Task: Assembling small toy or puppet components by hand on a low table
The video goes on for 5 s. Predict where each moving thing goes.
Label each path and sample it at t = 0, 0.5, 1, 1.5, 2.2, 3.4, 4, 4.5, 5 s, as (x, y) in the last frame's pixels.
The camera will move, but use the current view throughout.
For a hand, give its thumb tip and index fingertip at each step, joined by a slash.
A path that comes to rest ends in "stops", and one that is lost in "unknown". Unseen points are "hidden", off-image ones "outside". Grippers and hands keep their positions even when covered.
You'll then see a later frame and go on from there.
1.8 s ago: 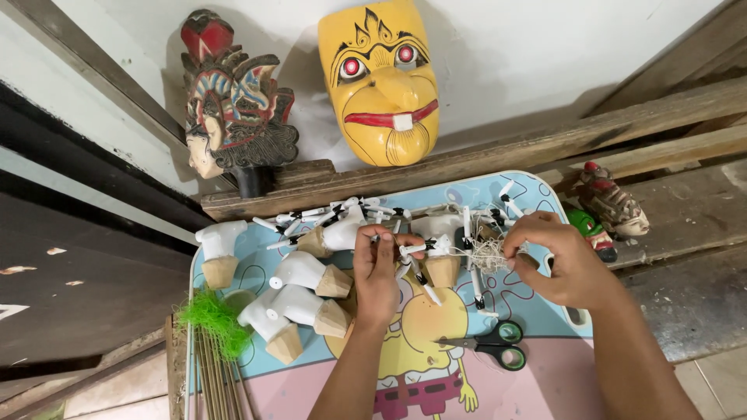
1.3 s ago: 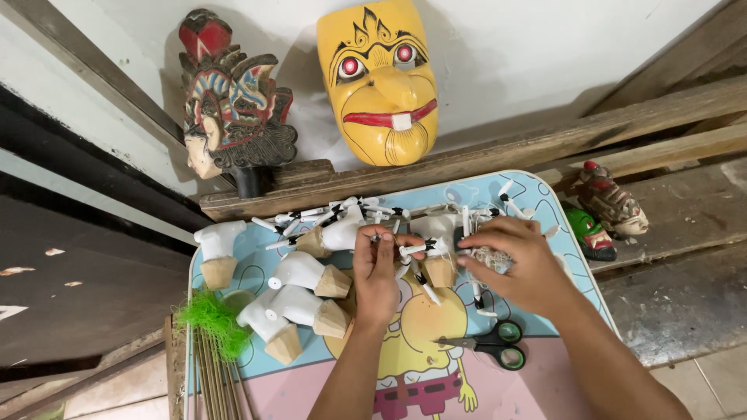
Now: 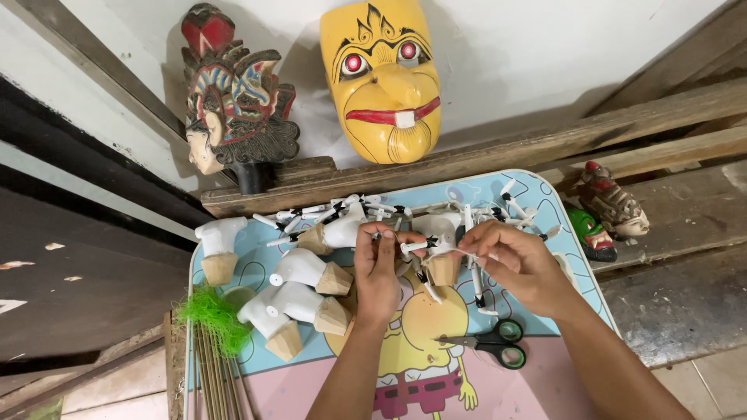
white and black jointed puppet arm: (419, 268) (421, 270) (423, 271) (427, 275) (427, 271) (431, 273) (432, 276) (435, 276) (430, 280)
short piece of white string: (465, 252) (457, 253) (414, 241) (422, 242) (433, 245) hidden hidden hidden hidden
left hand: (384, 233)/(390, 232) (388, 234)/(394, 234) (391, 238)/(395, 239) (406, 241)/(412, 243) (391, 233)/(397, 234) (430, 257)/(437, 244) (424, 256)/(410, 268) (441, 259)/(436, 251) (435, 253)/(436, 254)
right hand: (482, 263)/(480, 262) (464, 271)/(456, 248) (421, 269)/(424, 244) (421, 264)/(422, 254) (441, 255)/(443, 250) (440, 257)/(438, 247) (445, 264)/(441, 252) (442, 261)/(444, 251) (443, 259)/(447, 250)

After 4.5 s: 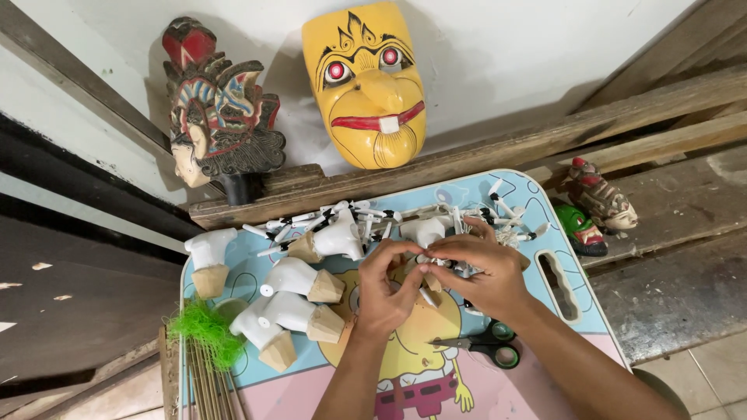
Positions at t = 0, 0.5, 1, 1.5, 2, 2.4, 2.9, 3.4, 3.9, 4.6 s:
left hand: (428, 264)/(422, 257) (422, 258)/(423, 259) (409, 255)/(411, 261) (412, 252)/(413, 258) (415, 258)/(419, 239) (414, 252)/(420, 230) (422, 258)/(425, 251) (423, 254)/(425, 248) (426, 258)/(426, 242) (422, 258)/(427, 253)
right hand: (429, 266)/(431, 256) (431, 264)/(433, 255) (434, 263)/(433, 252) (433, 258)/(432, 248) (439, 253)/(437, 246) (437, 254)/(435, 249) stops

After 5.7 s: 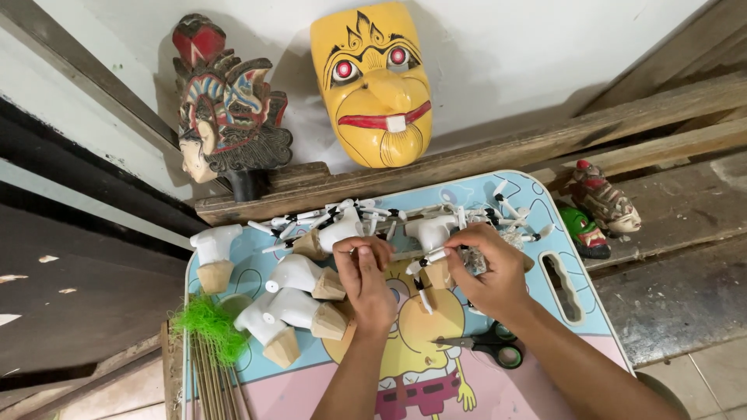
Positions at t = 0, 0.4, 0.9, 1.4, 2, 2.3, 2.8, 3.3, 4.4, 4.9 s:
white and black jointed puppet arm: (418, 278) (418, 277) (421, 280) (422, 284) (424, 289) (425, 289) (425, 292) (422, 287) (428, 288) (429, 287)
short piece of white string: (405, 254) (411, 255) hidden hidden hidden hidden hidden hidden hidden (434, 258)
left hand: (360, 249)/(367, 245) (382, 250)/(394, 254) (412, 268)/(426, 263) (429, 255)/(433, 248) (436, 258)/(432, 255) (437, 261)/(426, 253) (432, 267)/(441, 270) (422, 257)/(430, 275) (433, 262)/(432, 264) (430, 261)/(432, 262)
right hand: (445, 247)/(444, 246) (448, 244)/(447, 245) (446, 249)/(444, 245) (441, 251)/(440, 250) (435, 256)/(436, 248) (443, 254)/(439, 246) (436, 264)/(436, 261) (429, 272)/(424, 277) (444, 258)/(435, 258) (440, 257)/(438, 253)

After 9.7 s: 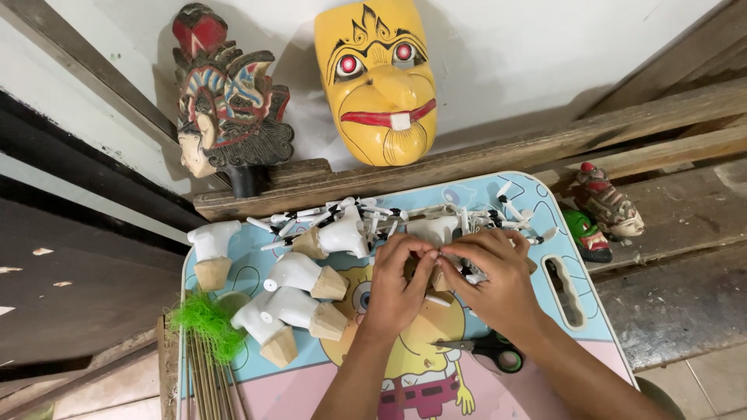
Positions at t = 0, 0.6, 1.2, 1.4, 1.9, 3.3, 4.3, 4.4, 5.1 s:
white and black jointed puppet arm: (430, 294) (428, 272) (428, 275) (429, 276) (429, 275) (428, 305) (429, 313) stops
left hand: (435, 252)/(432, 253) (441, 263)/(442, 252) (450, 261)/(451, 253) (449, 266)/(450, 258) (450, 267)/(451, 255) (433, 267)/(434, 256) (434, 265)/(431, 248) (434, 264)/(430, 248) (433, 261)/(426, 244)

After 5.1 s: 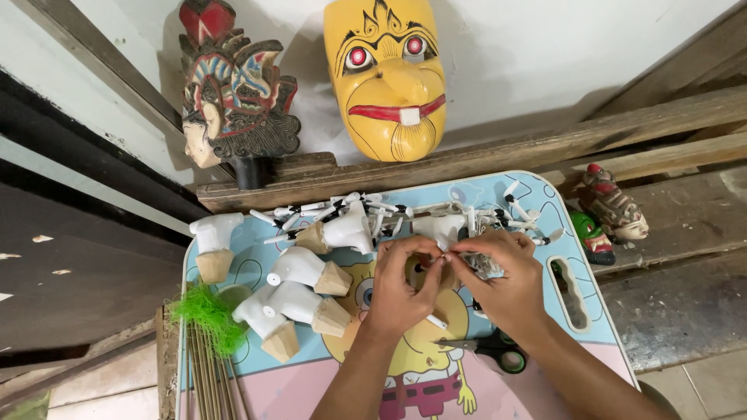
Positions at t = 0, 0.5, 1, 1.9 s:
right hand: (452, 253)/(455, 247) (448, 256)/(451, 246) (452, 258)/(453, 234) (451, 258)/(455, 231)

